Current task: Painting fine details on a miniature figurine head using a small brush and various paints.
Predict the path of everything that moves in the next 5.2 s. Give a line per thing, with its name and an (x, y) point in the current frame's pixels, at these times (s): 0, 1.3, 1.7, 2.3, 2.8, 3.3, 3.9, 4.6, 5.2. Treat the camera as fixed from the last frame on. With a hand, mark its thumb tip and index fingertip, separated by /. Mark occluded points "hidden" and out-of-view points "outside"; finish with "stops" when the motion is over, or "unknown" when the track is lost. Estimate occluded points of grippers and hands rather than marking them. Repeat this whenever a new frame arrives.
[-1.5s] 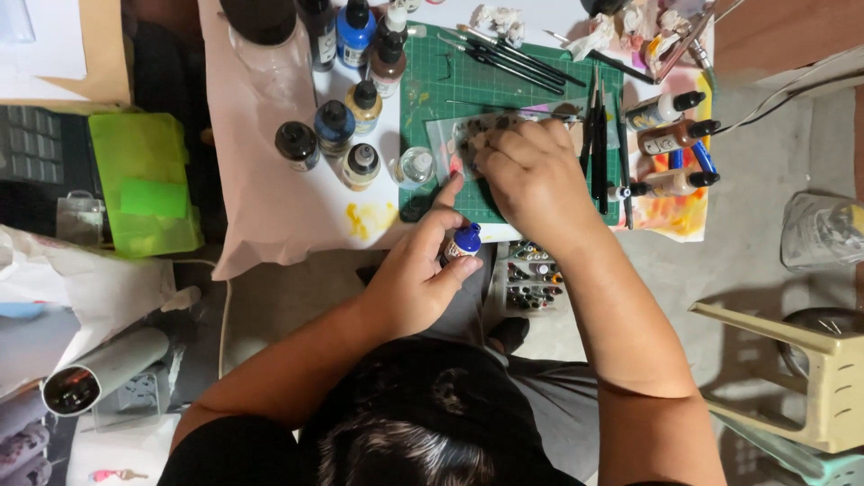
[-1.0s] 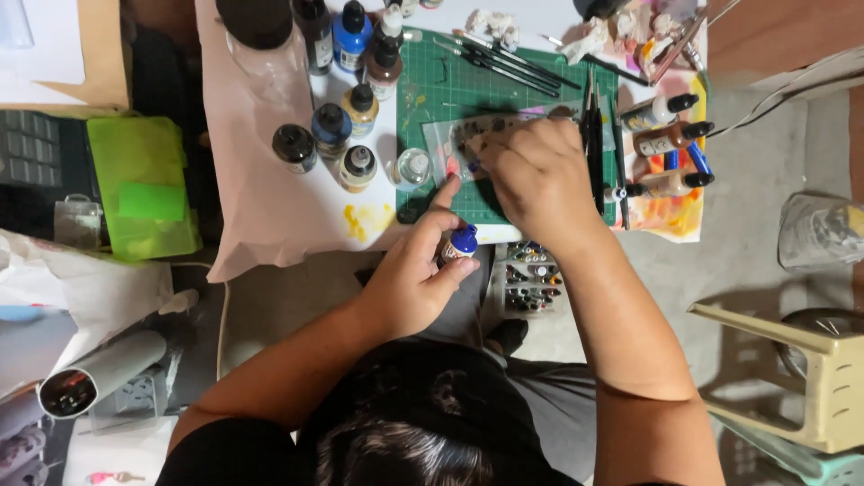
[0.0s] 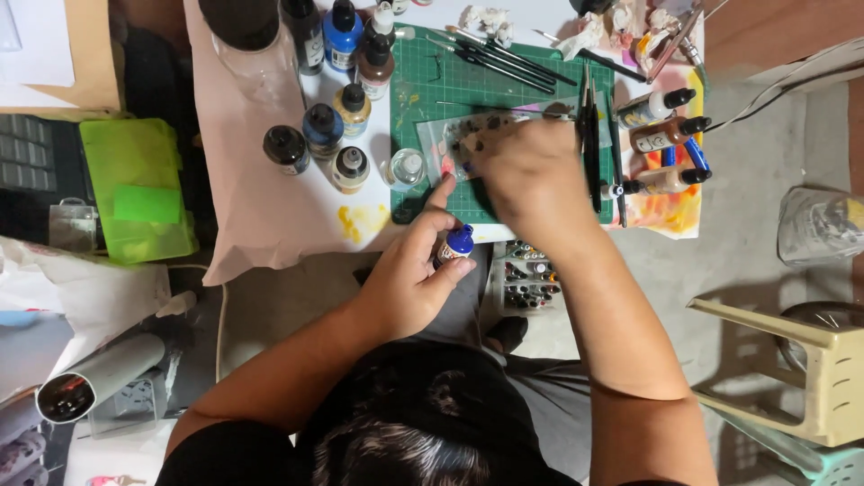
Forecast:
blue paint bottle: (456, 244) (478, 275) (483, 275) (492, 282) (491, 278) (498, 275) (492, 259) (494, 257) (479, 264)
small blue dropper tip: hidden (526, 267) (534, 271) (576, 259) (554, 261) (536, 288) (552, 280) (564, 266) (545, 199)
left hand: (474, 259)/(462, 223) (488, 283)/(495, 257) (492, 283)/(497, 260) (500, 290)/(501, 264) (499, 280)/(500, 258) (499, 279)/(509, 255) (496, 271)/(499, 238) (502, 270)/(505, 239) (491, 276)/(486, 246)
right hand: (480, 156)/(483, 165) (531, 258)/(526, 259) (538, 265)/(534, 264) (568, 260)/(561, 259) (553, 260)/(548, 255) (541, 285)/(537, 280) (554, 275)/(551, 274) (563, 260)/(561, 261) (542, 194)/(544, 193)

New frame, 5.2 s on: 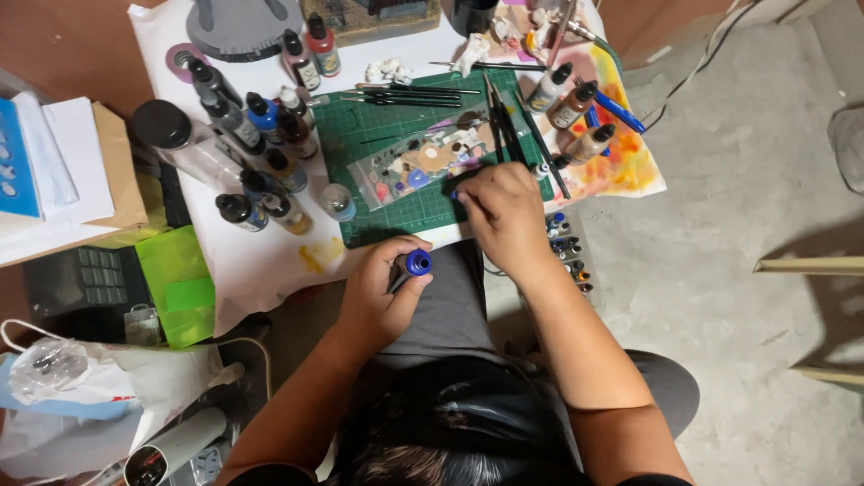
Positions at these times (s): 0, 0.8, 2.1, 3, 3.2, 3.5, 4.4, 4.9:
blue paint bottle: (414, 263) (399, 259) (397, 257) (394, 256) (394, 258) (392, 258) (441, 273) (438, 262)
small blue dropper tip: (456, 194) (373, 143) (365, 151) stops
black fine paintbrush: (495, 132) (495, 132) (495, 132) (492, 116) (494, 119) (501, 195) (485, 271) (543, 256)
left hand: (428, 271)/(416, 247) (409, 272)/(404, 245) (412, 266)/(400, 240) (410, 265)/(397, 240) (410, 266)/(397, 240) (408, 268)/(396, 243) (455, 285)/(450, 254) (451, 269)/(442, 244)
right hand: (461, 191)/(462, 190) (375, 141)/(370, 133) (598, 203)/(577, 205) (506, 158)/(511, 149) (508, 152)/(510, 143) (514, 229)/(505, 230) (499, 284)/(497, 288) (554, 286)/(560, 266)

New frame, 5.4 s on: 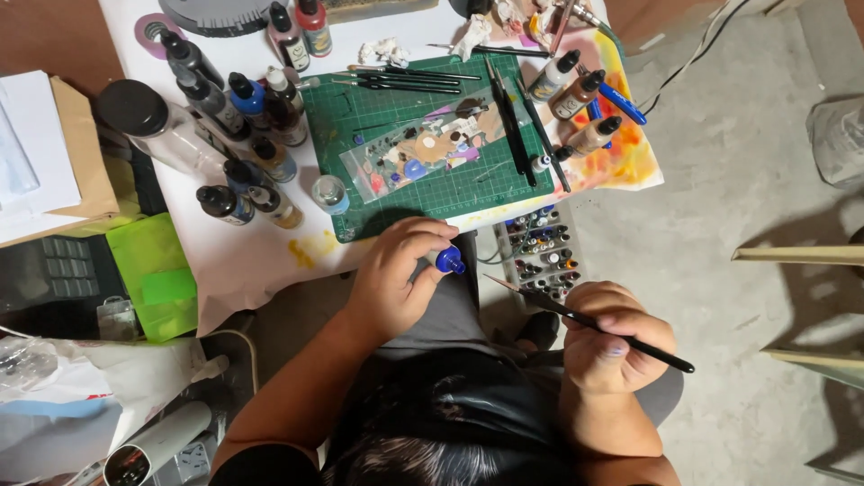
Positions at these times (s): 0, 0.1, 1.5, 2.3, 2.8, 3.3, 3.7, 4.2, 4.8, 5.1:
blue paint bottle: (448, 261) (450, 261) (431, 246) (405, 76) (407, 86) stops
black fine paintbrush: (594, 324) (590, 325) (560, 244) (620, 300) (623, 309) (625, 309) (629, 305) (627, 306) (625, 305) (634, 315)
left hand: (447, 259)/(448, 244) (448, 258)/(450, 245) (438, 246)/(423, 222) (407, 90)/(392, 71) (497, 108)/(543, 126) outside outside outside outside (466, 138)/(465, 143)
right hand: (623, 347)/(606, 326) (615, 349)/(598, 330) (559, 242)/(554, 234) (608, 297)/(603, 293) (620, 304)/(601, 302) (613, 292)/(602, 293) (604, 288)/(609, 282) (603, 288)/(603, 281) (607, 288)/(601, 282) (618, 296)/(607, 288)

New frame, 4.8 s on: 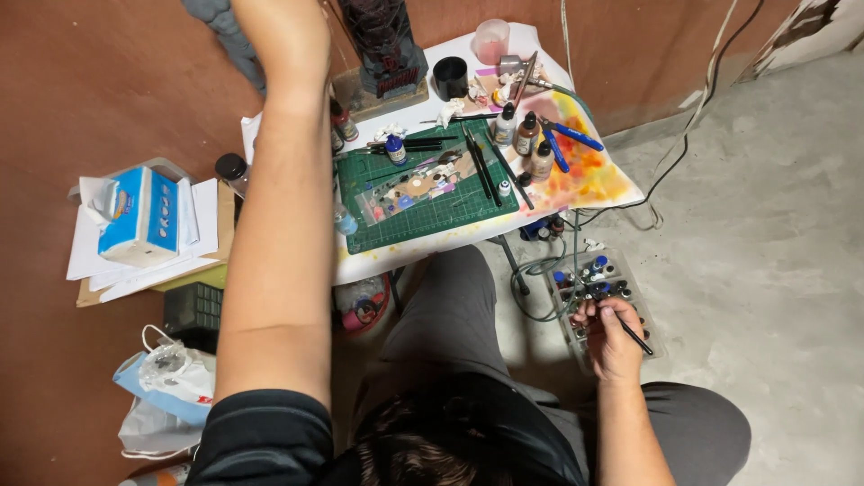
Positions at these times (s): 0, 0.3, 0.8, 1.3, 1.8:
black fine paintbrush: (620, 320) (619, 324) (512, 245) (466, 227) (453, 227)
miniature figurine head on a stick: (289, 50) (265, 86) (317, 235) (316, 235) (336, 250)
left hand: outside (340, 138)/(344, 142) (365, 265)/(371, 266) (343, 252)/(349, 271) (355, 269)/(362, 276)
right hand: (607, 308)/(602, 303) (609, 310)/(597, 303) (499, 242)/(492, 236) (450, 226)/(451, 221) (443, 228)/(440, 222)

